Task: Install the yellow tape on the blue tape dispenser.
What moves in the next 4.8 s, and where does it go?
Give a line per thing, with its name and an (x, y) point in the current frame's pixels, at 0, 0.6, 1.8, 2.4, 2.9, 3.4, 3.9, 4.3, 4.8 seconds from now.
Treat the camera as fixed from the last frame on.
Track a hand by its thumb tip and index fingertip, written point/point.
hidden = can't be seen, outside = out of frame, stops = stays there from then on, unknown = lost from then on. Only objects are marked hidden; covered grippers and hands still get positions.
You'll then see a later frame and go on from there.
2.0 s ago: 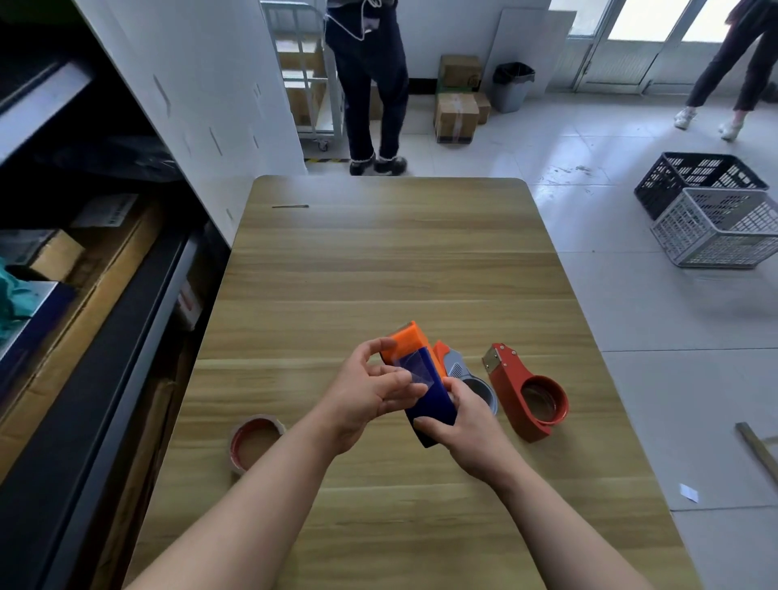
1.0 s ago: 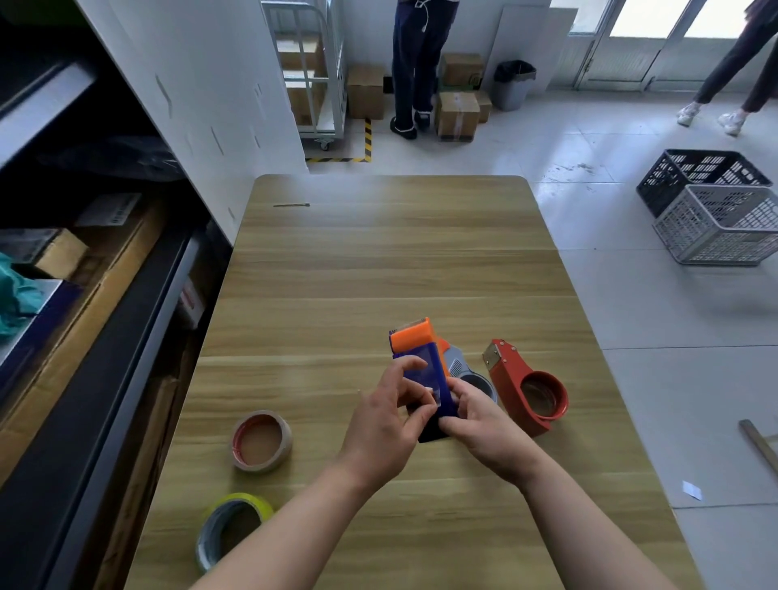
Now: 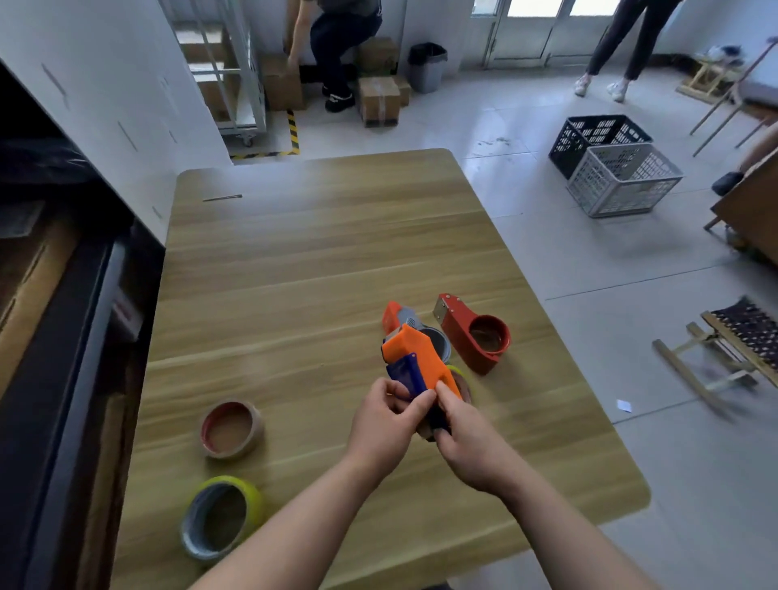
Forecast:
blue and orange tape dispenser with yellow tape: (421, 371) (478, 381) (609, 467) (628, 481) (622, 480) (618, 481) (618, 483) (614, 481) (611, 480)
left hand: (434, 394)/(409, 395) (507, 417)/(481, 402) (610, 498)/(585, 472) (626, 524)/(613, 513) (617, 516)/(613, 519) (616, 527)/(615, 539) (612, 526)/(606, 538) (620, 530)/(612, 526) (601, 537)/(616, 525)
right hand: (442, 426)/(421, 406) (512, 442)/(493, 418) (650, 482)/(654, 472) (658, 496)/(678, 493) (646, 492)/(663, 482) (637, 499)/(655, 490) (632, 506)/(650, 497) stops

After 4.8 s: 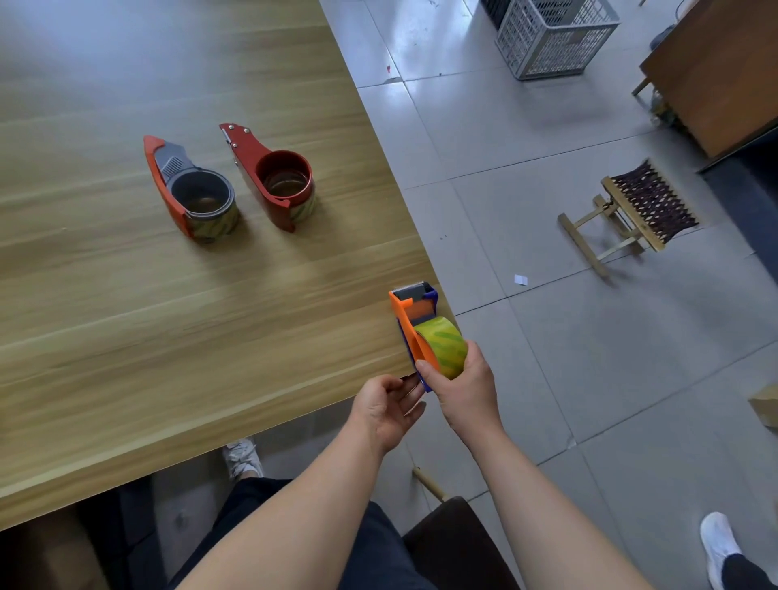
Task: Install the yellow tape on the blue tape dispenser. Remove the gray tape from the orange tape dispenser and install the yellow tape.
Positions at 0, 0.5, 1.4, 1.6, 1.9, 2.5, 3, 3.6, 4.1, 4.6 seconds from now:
blue and orange tape dispenser with yellow tape: (428, 335) (427, 334) (426, 306) stops
orange and gray tape dispenser: (186, 187) (186, 187) (186, 187) (186, 187) (186, 187) (151, 171) (100, 167) (49, 162) (26, 178) (30, 167)
gray tape roll: (210, 214) (210, 214) (210, 214) (210, 214) (210, 214) (163, 215) (114, 215) (63, 212) (40, 228) (20, 227)
left hand: (402, 390)/(416, 376) (399, 389)/(412, 387) (156, 228)/(178, 228) (111, 209)/(122, 209) (146, 195)/(151, 204) (128, 184)/(143, 180) (74, 195)/(57, 159) (20, 196)/outside (23, 223)/(5, 181) (8, 236)/(5, 174)
right hand: (418, 360)/(442, 345) (417, 366)/(456, 326) (250, 208)/(287, 182) (216, 183)/(238, 178) (205, 189)/(216, 186) (161, 188)/(169, 187) (144, 188)/(122, 200) (88, 159)/(48, 190) (48, 169)/(29, 207) (29, 162)/(64, 192)

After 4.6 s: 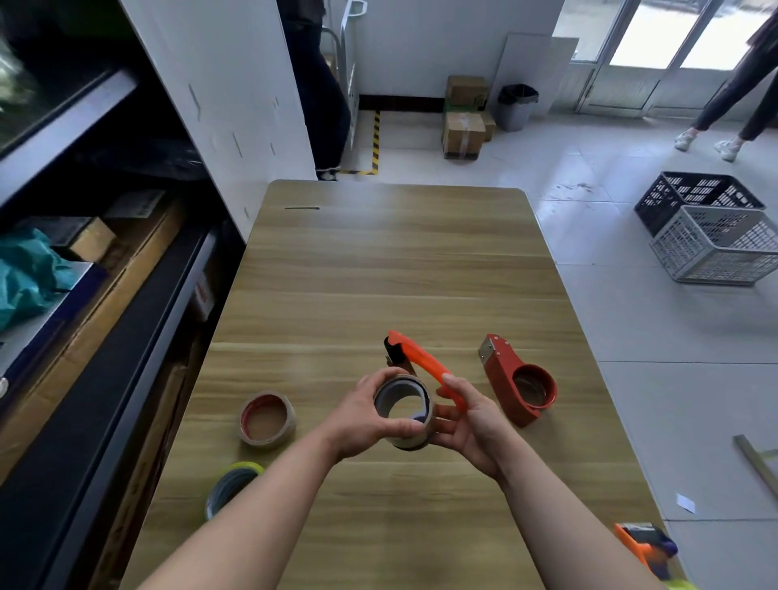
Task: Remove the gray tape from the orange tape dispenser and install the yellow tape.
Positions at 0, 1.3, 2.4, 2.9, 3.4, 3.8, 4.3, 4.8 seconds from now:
orange and gray tape dispenser: (418, 372) (413, 374) (417, 374) (399, 380) (411, 363) (414, 357) (408, 382) (389, 398)
gray tape roll: (404, 411) (405, 416) (416, 408) (410, 409) (406, 388) (401, 387) (308, 382) (264, 410)
left hand: (424, 432)/(410, 378) (420, 436)/(412, 377) (410, 414)/(408, 409) (414, 391)/(385, 381) (437, 417)/(400, 369) (424, 404)/(391, 362) (332, 392)/(287, 357) (287, 423)/(236, 388)
right hand: (435, 380)/(433, 394) (429, 380)/(428, 414) (447, 386)/(435, 394) (425, 383)/(418, 390) (414, 402)/(415, 384) (420, 362)/(406, 379) (407, 394)/(410, 404) (392, 422)/(393, 425)

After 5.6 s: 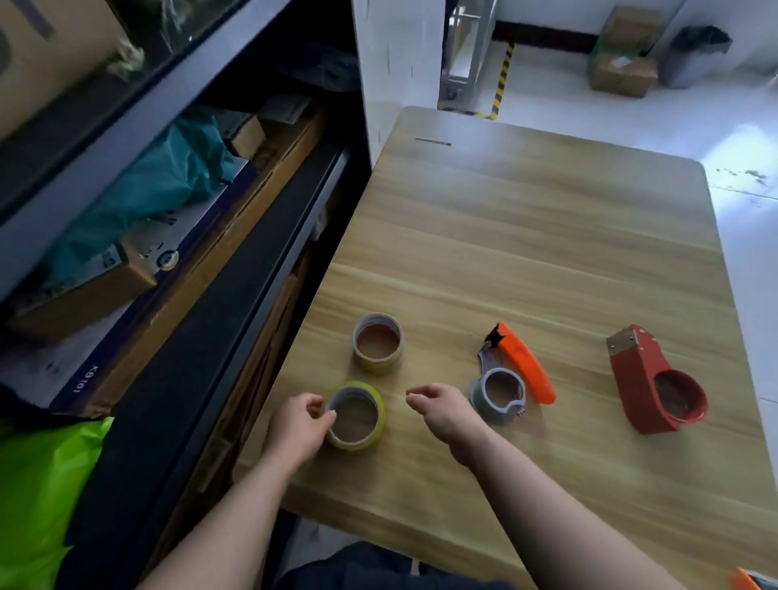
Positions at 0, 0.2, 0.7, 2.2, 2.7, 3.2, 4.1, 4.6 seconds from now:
orange and gray tape dispenser: (511, 370) (511, 370) (511, 370) (513, 368) (516, 370) (516, 357) stops
yellow tape roll: (355, 415) (358, 406) (471, 366) (471, 374) (491, 378) (503, 388) (516, 417) (537, 422)
left hand: (337, 412)/(320, 399) (339, 408)/(333, 406) (461, 392)/(444, 349) (469, 351)/(460, 336) (480, 358)/(486, 359) (478, 356)/(489, 356) (471, 387)/(468, 394) (481, 399)/(479, 402)
right hand: (408, 395)/(406, 392) (393, 397)/(389, 394) (484, 357)/(474, 354) (510, 417)/(522, 408) (527, 415)/(529, 406) (527, 378)/(518, 373) (509, 424)/(514, 396) (530, 410)/(536, 404)

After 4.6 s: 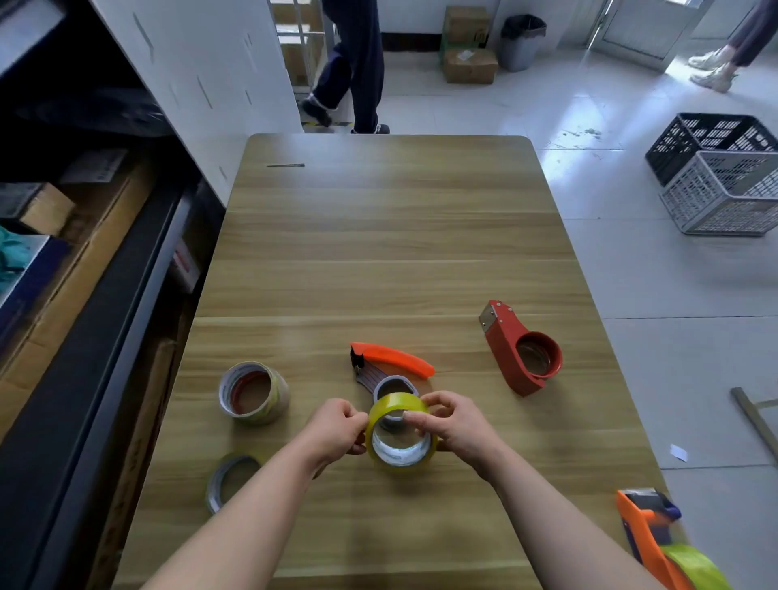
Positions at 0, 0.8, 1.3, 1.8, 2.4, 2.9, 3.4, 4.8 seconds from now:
orange and gray tape dispenser: (390, 370) (390, 370) (390, 370) (390, 370) (390, 370) (390, 370) (390, 370) (420, 351)
yellow tape roll: (401, 431) (407, 411) (412, 397) (402, 396) (398, 397) (394, 408) (390, 409) (407, 385)
left hand: (362, 419)/(357, 424) (363, 409)/(378, 394) (371, 380)/(374, 384) (392, 388)/(372, 374) (376, 383)/(367, 374) (374, 397)/(363, 388) (376, 402)/(357, 397) (385, 341)/(381, 347)
right hand: (400, 418)/(412, 407) (412, 396)/(417, 386) (418, 364)/(417, 384) (416, 371)/(415, 369) (413, 373)/(407, 376) (412, 392)/(409, 401) (420, 397)/(410, 401) (438, 364)/(410, 364)

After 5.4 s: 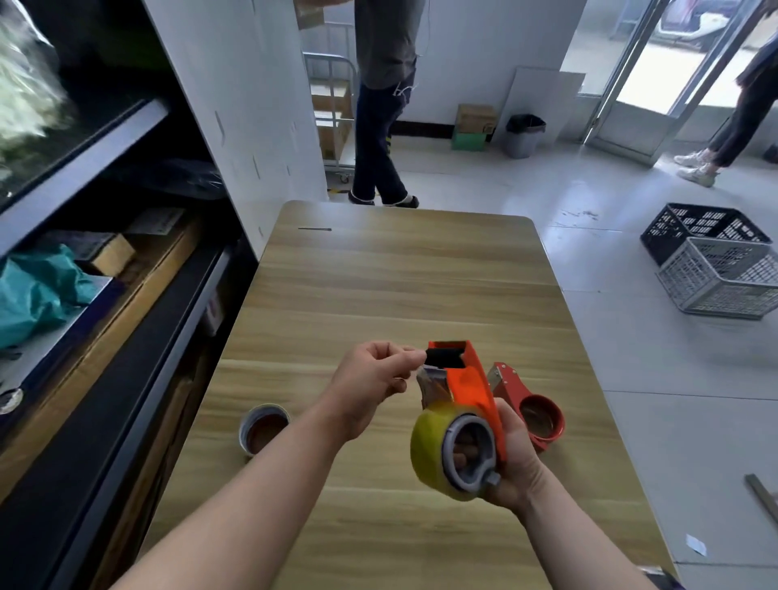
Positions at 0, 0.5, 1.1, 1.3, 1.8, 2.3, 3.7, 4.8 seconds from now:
orange and gray tape dispenser: (464, 399) (453, 396) (441, 388) (431, 385) (428, 391) (434, 389) (437, 411) (430, 439)
yellow tape roll: (452, 451) (444, 452) (441, 444) (440, 442) (449, 447) (466, 441) (466, 461) (443, 475)
left hand: (422, 357)/(403, 366) (426, 379)/(419, 343) (437, 350)/(432, 347) (434, 346)/(427, 344) (447, 354)/(438, 351) (436, 344)/(425, 343) (407, 339)/(394, 340) (369, 405)/(361, 459)
right hand: (469, 398)/(445, 418) (455, 399)/(437, 420) (460, 396)/(410, 419) (450, 386)/(408, 418) (444, 387)/(408, 430) (455, 383)/(423, 439) (476, 399)/(454, 429) (439, 459)/(433, 437)

